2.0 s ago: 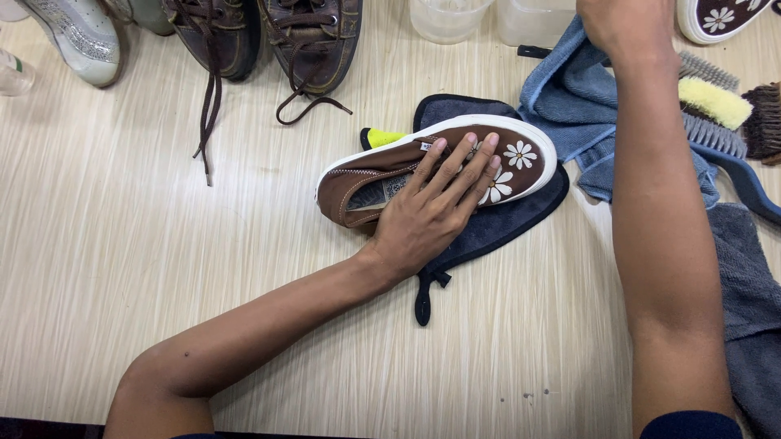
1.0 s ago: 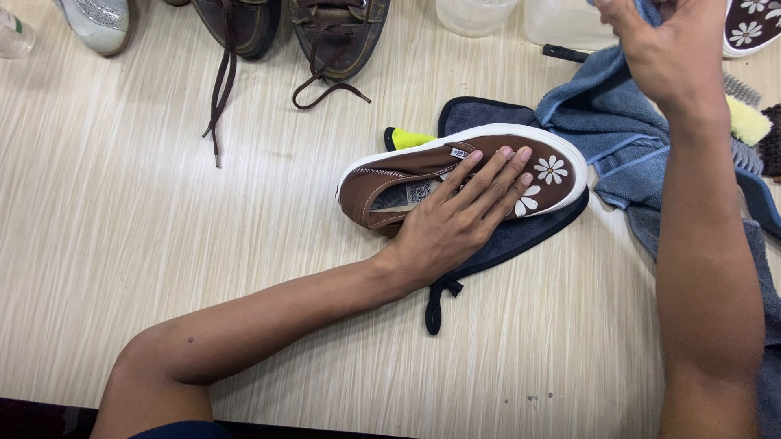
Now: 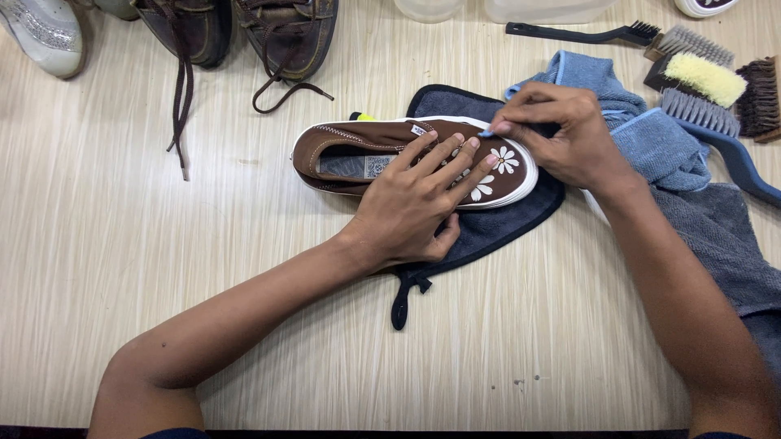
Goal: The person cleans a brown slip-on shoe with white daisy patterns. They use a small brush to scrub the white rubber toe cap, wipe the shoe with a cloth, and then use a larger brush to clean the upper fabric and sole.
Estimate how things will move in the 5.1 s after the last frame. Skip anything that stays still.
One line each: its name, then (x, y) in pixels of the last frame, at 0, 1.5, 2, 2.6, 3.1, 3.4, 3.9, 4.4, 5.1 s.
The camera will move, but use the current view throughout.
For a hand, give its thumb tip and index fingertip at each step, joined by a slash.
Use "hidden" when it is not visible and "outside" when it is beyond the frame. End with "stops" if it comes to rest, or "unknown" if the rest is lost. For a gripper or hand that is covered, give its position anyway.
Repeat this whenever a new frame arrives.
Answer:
light blue microfiber cloth: (613, 119) (620, 120) (630, 123) (626, 125) (632, 129) (634, 131) (632, 126) (639, 129) (642, 135)
left hand: (454, 218)/(495, 159) (475, 220)/(490, 162) (497, 211)/(491, 164) (501, 210)/(488, 162) (508, 206)/(479, 156) (507, 207)/(479, 156) (505, 207)/(476, 160) (507, 206)/(482, 159) (510, 207)/(483, 160)

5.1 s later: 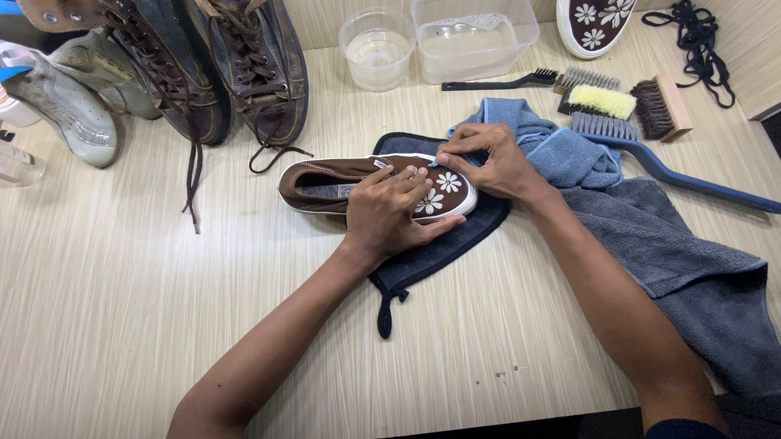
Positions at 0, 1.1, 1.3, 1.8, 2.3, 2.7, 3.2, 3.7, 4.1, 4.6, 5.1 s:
right hand: (438, 155)/(430, 152) (440, 154)/(433, 153) (448, 156)/(441, 156) (437, 156)/(431, 154) (437, 154)/(428, 151) (438, 155)/(430, 150) (442, 160)/(436, 157) (435, 155)/(430, 154) (435, 153)/(427, 152) (440, 156)/(433, 153) (443, 164)/(440, 164)

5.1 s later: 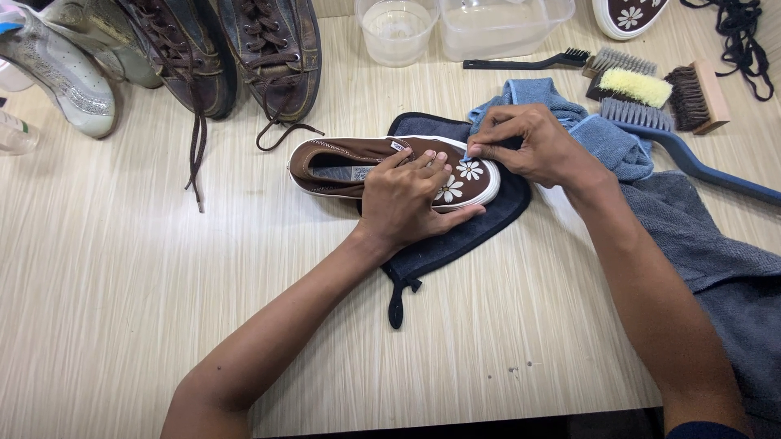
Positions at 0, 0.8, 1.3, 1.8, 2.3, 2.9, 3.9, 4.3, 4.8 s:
left hand: (477, 206)/(450, 169) (477, 206)/(449, 171) (475, 206)/(448, 169) (476, 207)/(450, 169) (478, 208)/(449, 171) (476, 209)/(448, 172) (401, 162)/(369, 175) (367, 165)/(372, 145) (373, 118)/(365, 142)
right hand: (465, 149)/(462, 150) (472, 148)/(466, 144) (464, 147)/(460, 143) (456, 149)/(450, 145) (449, 138)/(443, 130) (462, 152)/(457, 145) (469, 113)/(463, 110) (471, 110)/(466, 110) (474, 107)/(467, 110)

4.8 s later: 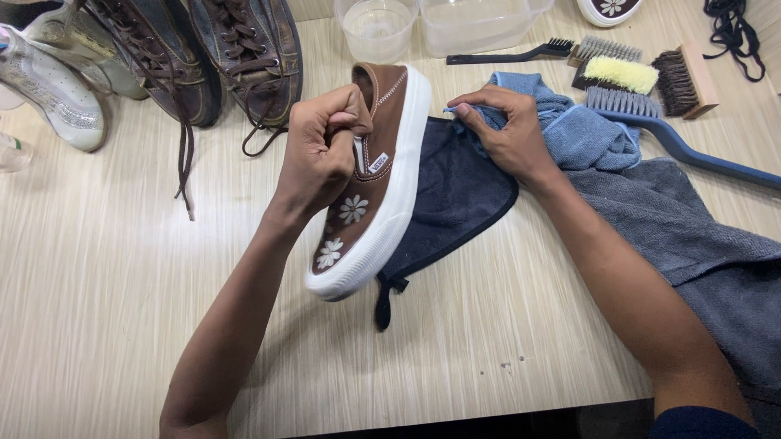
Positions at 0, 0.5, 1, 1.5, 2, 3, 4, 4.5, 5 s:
brown slip-on shoe with white daisies: (369, 183) (361, 191) (359, 196) (321, 166) (321, 171) (319, 171) (312, 182) (321, 177) (325, 177)
light blue microfiber cloth: (558, 123) (554, 124) (552, 123) (551, 123) (545, 124) (529, 124) (514, 126) stops
left hand: (351, 120)/(341, 144) (379, 160)/(346, 159) (398, 159)/(398, 112) (363, 162)/(377, 119) (388, 161)/(382, 157) (406, 147)/(396, 107) (414, 153)/(403, 151) (427, 172)/(416, 160) (428, 170)/(412, 168)
right hand: (455, 103)/(449, 106) (456, 104)/(459, 105) (454, 108)/(453, 110) (456, 108)/(458, 106) (434, 126)/(430, 127) (420, 143)/(411, 137) (415, 139)/(410, 141) (407, 133)/(401, 137) (401, 138)/(399, 139)

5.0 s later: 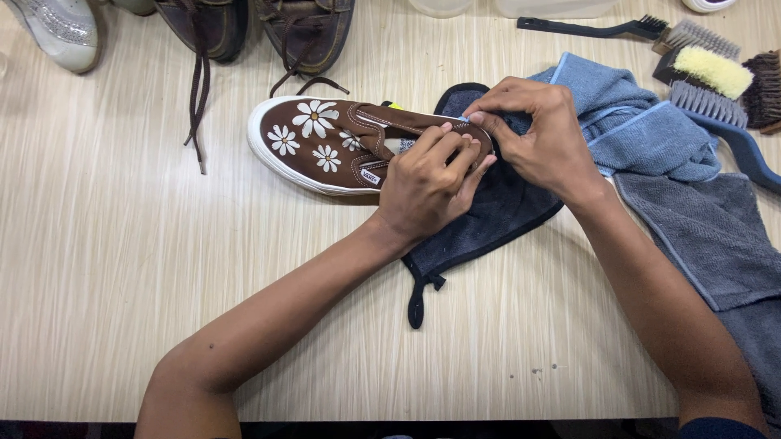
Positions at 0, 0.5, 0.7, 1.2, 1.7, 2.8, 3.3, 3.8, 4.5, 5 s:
brown slip-on shoe with white daisies: (370, 148) (371, 142) (371, 142) (378, 137) (386, 136) (388, 142) (383, 147) (388, 150) (485, 100) (495, 110)
light blue microfiber cloth: (610, 119) (612, 114) (612, 116) (635, 116) (652, 112) (674, 145) (669, 146) (640, 158) (671, 155) (671, 155)
left hand: (493, 156)/(473, 150) (488, 157)/(478, 149) (488, 157)/(477, 148) (495, 169)/(486, 158) (499, 173)/(487, 166) (501, 143)/(483, 142) (502, 138)/(486, 132) (498, 155)/(497, 124) (417, 135)/(427, 93) (431, 139)/(430, 109)
right hand: (468, 113)/(464, 114) (492, 131)/(483, 132) (479, 118)/(472, 117) (481, 124)/(477, 124) (485, 134)/(484, 131) (514, 159)/(510, 159) (513, 149)/(507, 148) (478, 167)/(486, 122) (619, 120)/(656, 69) (636, 201)/(689, 123)

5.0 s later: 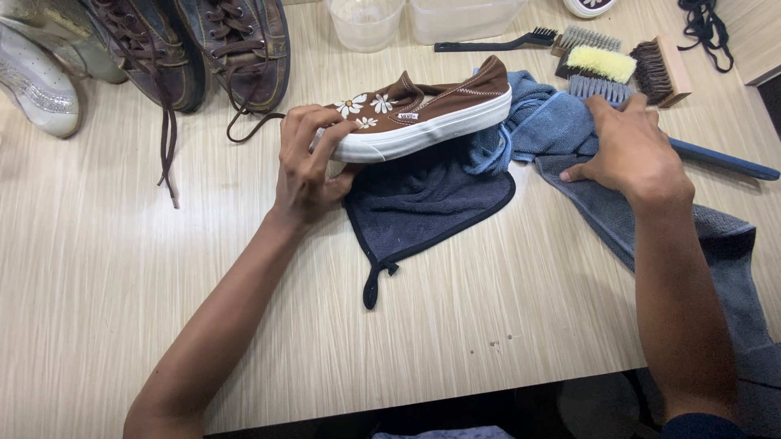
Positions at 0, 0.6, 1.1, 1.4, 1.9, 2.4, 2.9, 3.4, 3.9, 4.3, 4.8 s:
brown slip-on shoe with white daisies: (409, 117) (414, 133) (413, 127) (413, 128) (408, 131) (398, 134) (434, 146) (408, 110) (348, 148) (367, 160) (391, 172)
light blue microfiber cloth: (537, 122) (520, 91) (494, 101) (462, 118) (462, 132) (504, 111) (536, 97) (524, 109) (454, 123) (448, 121) (466, 89)
gray microfiber towel: (689, 244) (634, 225) (610, 226) (585, 216) (589, 213) (634, 219) (657, 217) (602, 206) stops
left hand: (362, 148)/(354, 123) (391, 182)/(375, 136) (354, 176)/(371, 145) (370, 175)/(377, 154) (366, 173)/(369, 154) (356, 172)/(357, 156) (382, 175)/(382, 167) (360, 146)/(272, 72) (270, 110)/(326, 88) (286, 114)/(358, 94) (330, 111)/(400, 118)
right hand: (560, 181)/(588, 109) (506, 82)/(530, 66) (514, 88)/(513, 73) (437, 141)/(435, 115) (444, 162)/(429, 140) (511, 111)/(491, 83) (534, 93)/(512, 79) (516, 129)/(520, 76) (429, 204)/(398, 169) (426, 179)/(400, 136) (488, 121)/(453, 63)

